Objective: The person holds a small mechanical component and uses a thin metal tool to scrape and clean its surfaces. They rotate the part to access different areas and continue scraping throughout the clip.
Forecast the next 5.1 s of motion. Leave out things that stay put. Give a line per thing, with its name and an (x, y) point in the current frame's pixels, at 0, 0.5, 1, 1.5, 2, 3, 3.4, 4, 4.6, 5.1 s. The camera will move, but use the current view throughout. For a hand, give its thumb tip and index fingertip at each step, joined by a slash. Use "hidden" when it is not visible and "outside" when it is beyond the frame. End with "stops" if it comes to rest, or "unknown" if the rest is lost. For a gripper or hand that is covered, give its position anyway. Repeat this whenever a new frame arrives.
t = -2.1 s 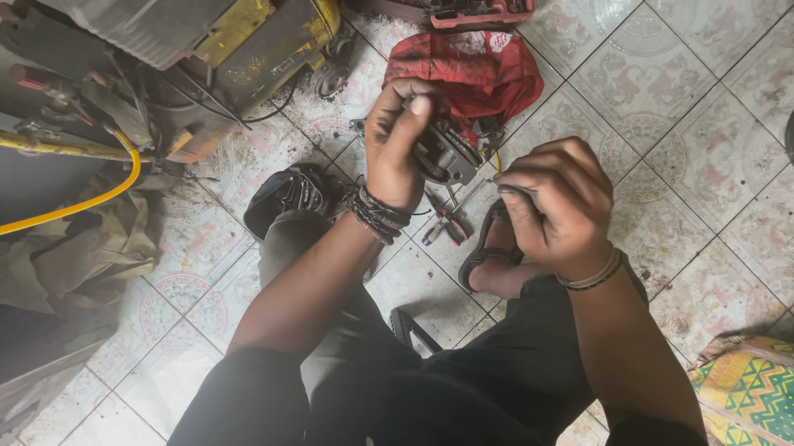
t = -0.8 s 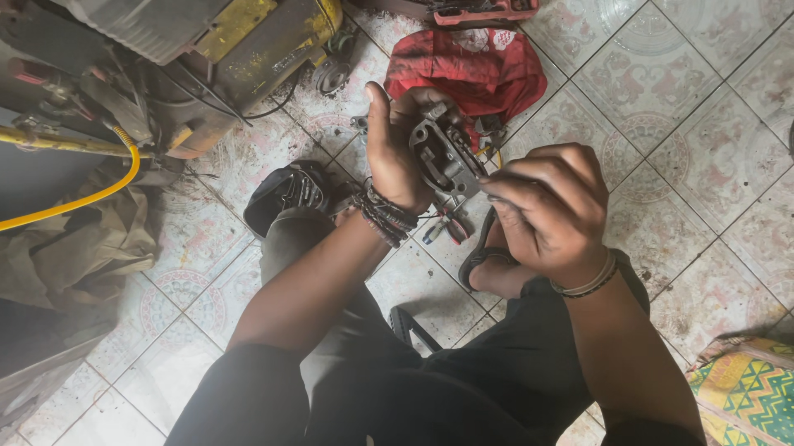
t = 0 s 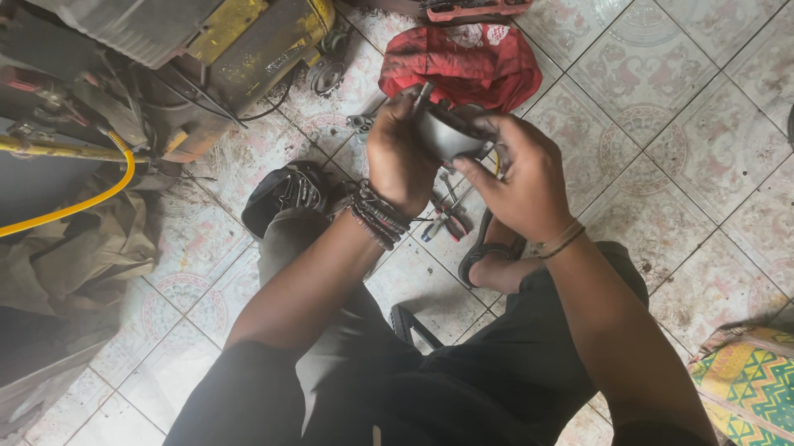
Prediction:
grey metal housing with round gear: (447, 130) (486, 107) (485, 111) (492, 127) (512, 122) (493, 138) (487, 134) (478, 128) stops
thin metal scraping tool: (507, 155) (525, 130) (542, 109) (549, 109) (557, 110) (563, 124) (546, 137) (528, 154) (547, 141) (553, 133)
left hand: (407, 101)/(423, 97) (455, 111)/(448, 74) (459, 118)/(452, 69) (495, 137)/(465, 81) (534, 202)/(490, 84) (523, 173)/(494, 114) (519, 164)/(484, 106) (509, 153)/(475, 89) (515, 168)/(470, 79) (519, 170)/(462, 71)
right hand: (455, 165)/(474, 128) (521, 114)/(521, 123) (518, 125)/(523, 138) (511, 130)/(503, 139) (559, 111)/(504, 107) (553, 123)/(543, 114) (535, 133)/(528, 126) (514, 149)/(503, 143) (531, 138)/(518, 136) (539, 131)/(524, 126)

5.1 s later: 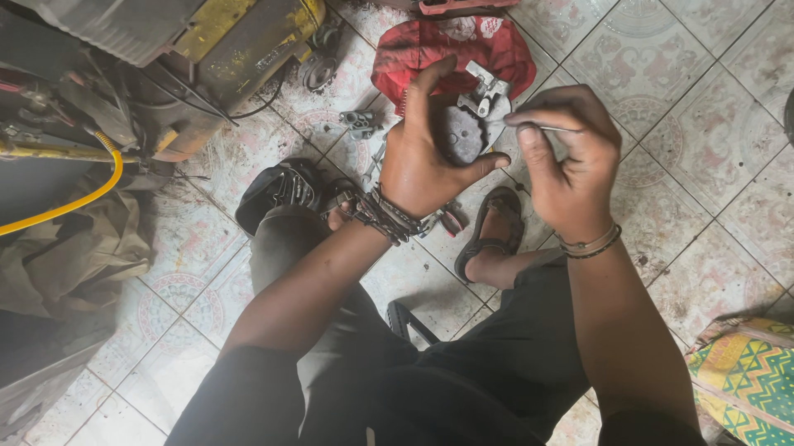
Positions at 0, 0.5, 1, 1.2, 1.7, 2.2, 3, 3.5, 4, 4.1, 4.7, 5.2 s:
grey metal housing with round gear: (473, 121) (470, 127) (472, 125) (462, 118) (477, 137) (475, 137) (483, 147) (485, 151) (493, 163) (494, 165) (490, 164) (485, 161)
thin metal scraping tool: (541, 126) (546, 119) (541, 128) (535, 138) (527, 147) (560, 139) (545, 172) (537, 174) (558, 153) (554, 161) (541, 154) (530, 150)
left hand: (509, 164)/(449, 64) (511, 164)/(451, 80) (506, 152)/(463, 102) (495, 143)/(454, 93) (500, 162)/(470, 107) (498, 160)/(468, 110) (512, 167)/(480, 115) (512, 176)/(482, 124) (513, 197)/(484, 131) (516, 197)/(483, 132) (510, 200)/(482, 136) (505, 197)/(476, 135)
right hand: (526, 124)/(511, 119) (537, 118)/(525, 119) (538, 128)/(524, 119) (531, 138)/(517, 131) (516, 137)/(506, 132) (550, 138)/(540, 128) (530, 164)/(527, 148) (527, 164)/(518, 150) (547, 148)/(536, 133) (541, 158)/(533, 152) (543, 149)/(534, 143) (526, 141)/(517, 134)

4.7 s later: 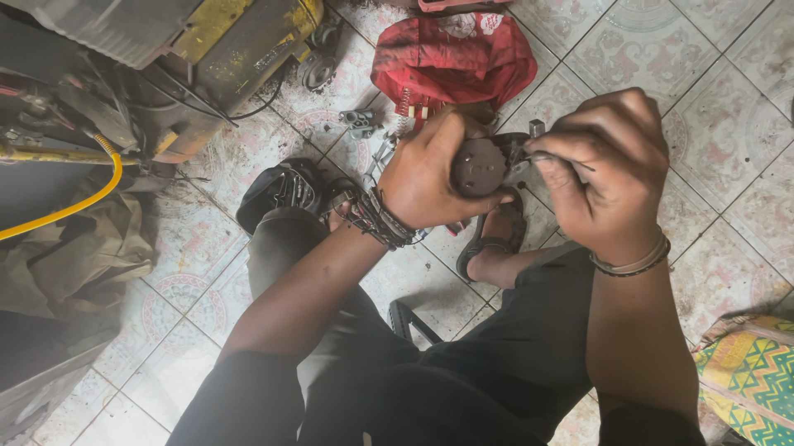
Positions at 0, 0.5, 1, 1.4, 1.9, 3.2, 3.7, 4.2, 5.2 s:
grey metal housing with round gear: (489, 165) (483, 162) (479, 161) (470, 187) (470, 190) (477, 194) (464, 193) (465, 194) (477, 201)
thin metal scraping tool: (540, 155) (528, 151) (559, 150) (550, 180) (536, 182) (543, 182) (508, 202) (503, 194) (532, 173)
left hand: (509, 201)/(480, 136) (504, 198)/(474, 135) (503, 195)/(491, 128) (474, 200)/(480, 150) (456, 196)/(484, 157) (452, 196)/(478, 158) (449, 193)/(481, 159) (449, 190)/(477, 160) (467, 204)/(485, 169)
right hand: (542, 150)/(533, 144) (524, 142)/(515, 135) (540, 146)/(527, 140) (543, 174)/(530, 167) (519, 181)/(508, 174) (542, 181)/(524, 176) (501, 205)/(488, 200) (504, 189)/(498, 187) (521, 173)/(523, 175)

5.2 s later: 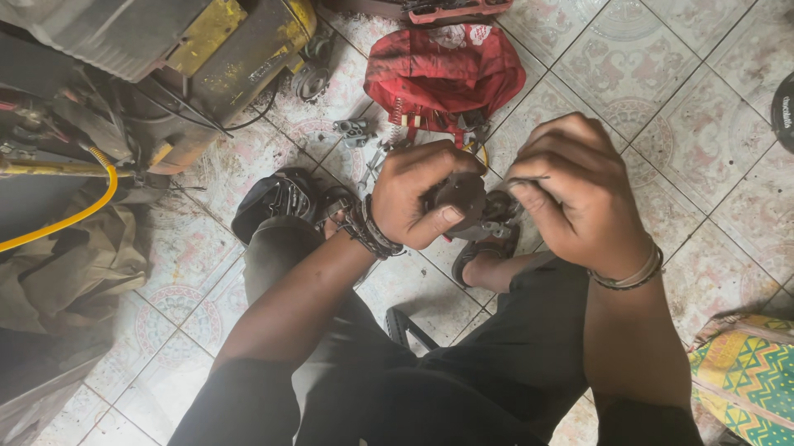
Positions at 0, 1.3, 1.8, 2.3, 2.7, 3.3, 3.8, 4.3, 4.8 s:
thin metal scraping tool: (521, 180) (507, 204) (514, 201) (525, 190) (514, 199) (535, 173) (520, 191) (504, 193) (512, 189)
left hand: (458, 211)/(476, 176) (462, 231)/(478, 185) (453, 220)/(470, 175) (444, 214)/(467, 168) (454, 219)/(474, 174) (444, 218)/(461, 163) (450, 218)/(469, 168) (462, 218)/(475, 170) (459, 211)/(473, 167)
right hand: (510, 180)/(512, 182) (497, 205)/(503, 209) (511, 197)/(503, 195) (515, 192)/(502, 191) (502, 200)/(499, 206) (529, 167)/(513, 167) (506, 184)/(504, 189) (498, 187)/(498, 190) (502, 184)/(505, 190)

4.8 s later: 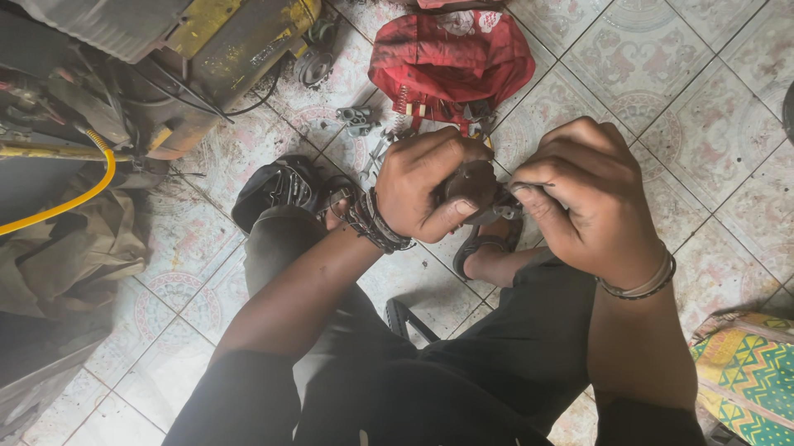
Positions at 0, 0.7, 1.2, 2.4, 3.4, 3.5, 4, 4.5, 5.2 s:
thin metal scraping tool: (526, 185) (552, 186) (524, 196) (523, 183) (512, 187) (513, 188) (524, 185) (545, 171) (549, 172)
left hand: (472, 206)/(485, 160) (453, 197)/(477, 157) (468, 220)/(487, 171) (487, 220)/(494, 167) (482, 200)/(486, 156) (472, 187)/(482, 148) (458, 174)/(472, 146) (445, 173)/(469, 144) (450, 192)/(474, 151)
right hand: (516, 179)/(518, 185) (538, 183)/(526, 181) (518, 197)/(508, 200) (518, 184)/(522, 186) (532, 175)/(512, 178) (527, 173)/(506, 178) (515, 177)/(509, 172) (532, 166)/(515, 164) (538, 170)/(519, 155)

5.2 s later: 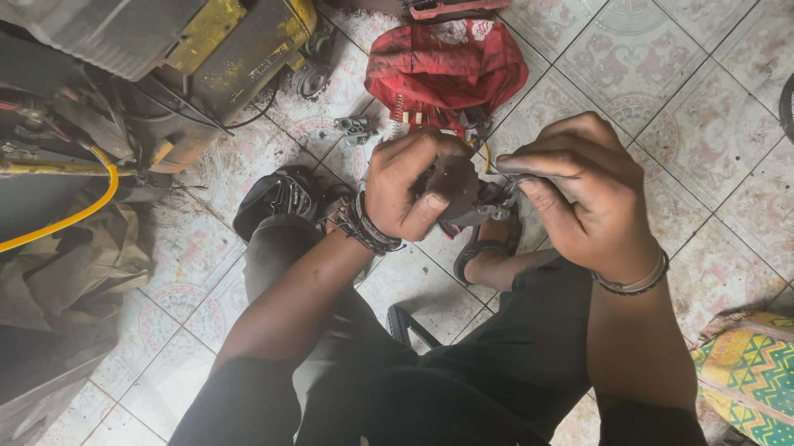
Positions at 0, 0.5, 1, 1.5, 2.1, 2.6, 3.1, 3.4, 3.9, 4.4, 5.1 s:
thin metal scraping tool: (533, 176) (537, 167) (539, 148) (566, 156) (532, 194) (514, 193) (514, 182) (538, 163) (505, 182) (511, 178) (540, 158)
left hand: (437, 198)/(462, 157) (439, 200)/(464, 161) (423, 202)/(455, 158) (437, 260)/(466, 182) (458, 251)/(473, 178) (462, 257)/(471, 171) (495, 255)/(467, 172) (494, 255)/(462, 170) (502, 227)/(466, 164) (490, 218)/(465, 160) (445, 179)/(470, 157)
right hand: (522, 175)/(504, 161) (517, 163)/(509, 150) (527, 145)/(521, 133) (554, 150)/(536, 138) (514, 191)/(498, 184) (500, 186)/(486, 172) (500, 181)/(486, 170) (527, 161)/(515, 148) (504, 173)/(483, 168) (499, 177)/(482, 167) (530, 154)/(515, 146)

